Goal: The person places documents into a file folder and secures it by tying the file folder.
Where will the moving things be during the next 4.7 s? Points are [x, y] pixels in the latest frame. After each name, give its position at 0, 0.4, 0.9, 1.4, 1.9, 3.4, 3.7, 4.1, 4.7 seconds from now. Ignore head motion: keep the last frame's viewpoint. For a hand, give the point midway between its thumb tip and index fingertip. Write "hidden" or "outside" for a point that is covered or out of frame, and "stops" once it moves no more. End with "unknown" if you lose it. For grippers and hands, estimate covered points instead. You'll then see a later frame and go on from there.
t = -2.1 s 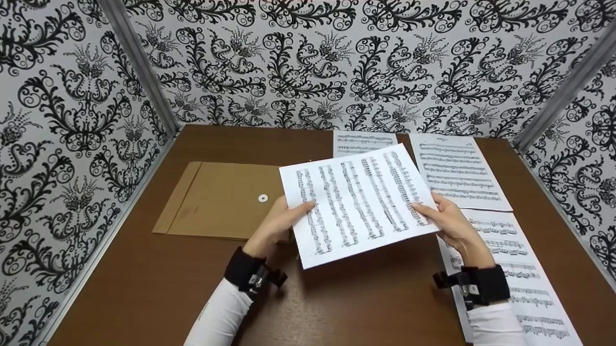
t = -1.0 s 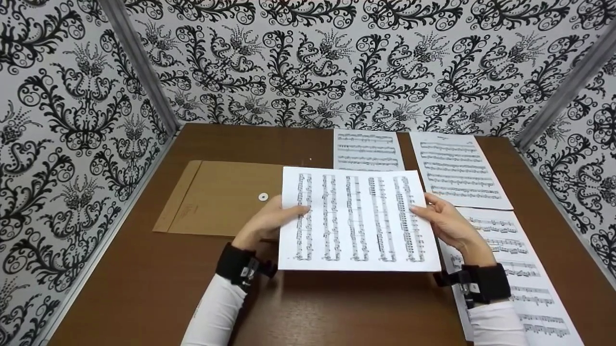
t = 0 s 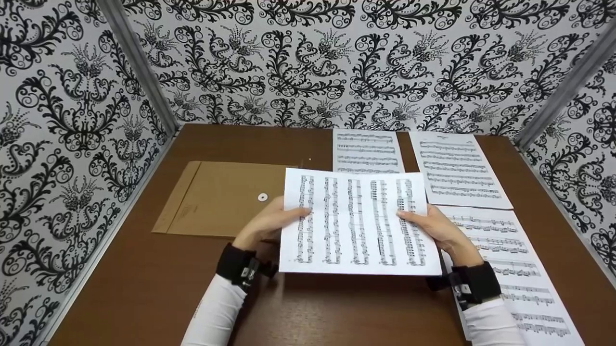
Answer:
white sheet of music: [358, 220] [359, 207] [356, 198] [358, 196] [357, 199] [351, 195] stops
left hand: [316, 212] [301, 201] [292, 199] [298, 200] [299, 203] [291, 213] stops
right hand: [397, 213] [396, 202] [394, 191] [395, 188] [394, 189] [386, 190] [387, 189] [388, 188] [387, 183]

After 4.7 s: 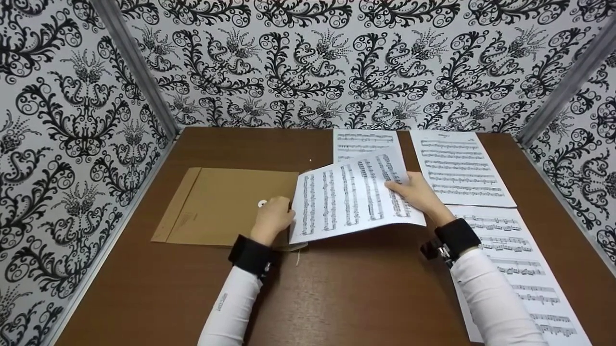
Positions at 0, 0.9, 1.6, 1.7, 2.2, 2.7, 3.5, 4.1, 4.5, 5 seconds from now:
white sheet of music: [352, 195] [344, 205] [330, 205] [325, 205] [314, 205] [306, 205] [310, 205] stops
right hand: [388, 183] [379, 195] [365, 194] [362, 194] [351, 195] [341, 194] [330, 193] [325, 195] stops

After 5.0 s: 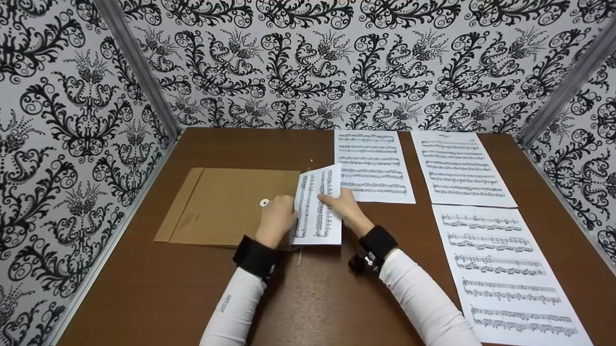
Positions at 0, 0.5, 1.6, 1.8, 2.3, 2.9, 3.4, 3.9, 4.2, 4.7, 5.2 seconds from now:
white sheet of music: [316, 206] [316, 205] [315, 206] [315, 206] [312, 207] [309, 206] [306, 207] stops
right hand: [322, 195] [322, 194] [340, 201] [337, 203] [331, 202] [321, 203] [316, 201] [316, 205] [314, 206] stops

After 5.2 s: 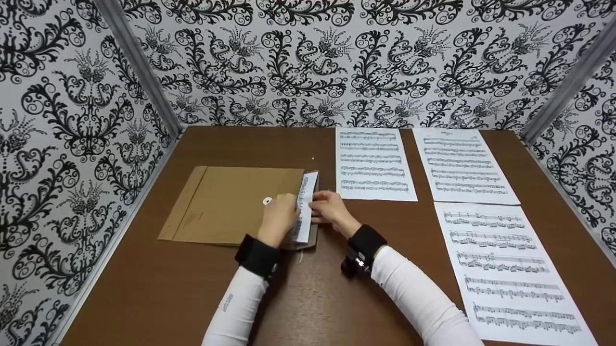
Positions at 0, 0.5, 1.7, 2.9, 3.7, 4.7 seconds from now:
right hand: [311, 204] [305, 205] [297, 206] [297, 205] [315, 204] [342, 208]

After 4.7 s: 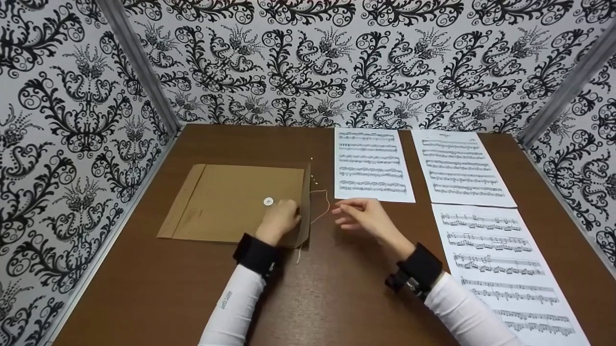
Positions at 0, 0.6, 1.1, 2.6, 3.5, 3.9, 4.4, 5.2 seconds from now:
white sheet of music: [500, 266] [500, 266] [500, 266] [499, 269] [480, 271] [463, 271] [445, 270] [412, 267]
left hand: [298, 219] [320, 219] [355, 239] [374, 285] [369, 284] [365, 280] [364, 277] [357, 271]
right hand: [341, 209] [376, 215] [428, 215] [499, 266] [481, 274] [465, 275] [444, 274] [410, 271]

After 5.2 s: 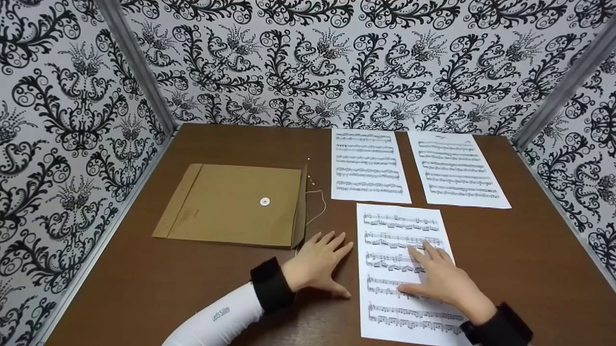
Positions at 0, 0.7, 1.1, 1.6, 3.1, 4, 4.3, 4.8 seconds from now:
white sheet of music: [408, 267] [387, 267] [383, 267] [383, 266] [384, 267] [387, 264] [387, 262] [392, 249]
right hand: [406, 272] [384, 268] [379, 268] [389, 262] [424, 239] [417, 242] [419, 240] [427, 233]

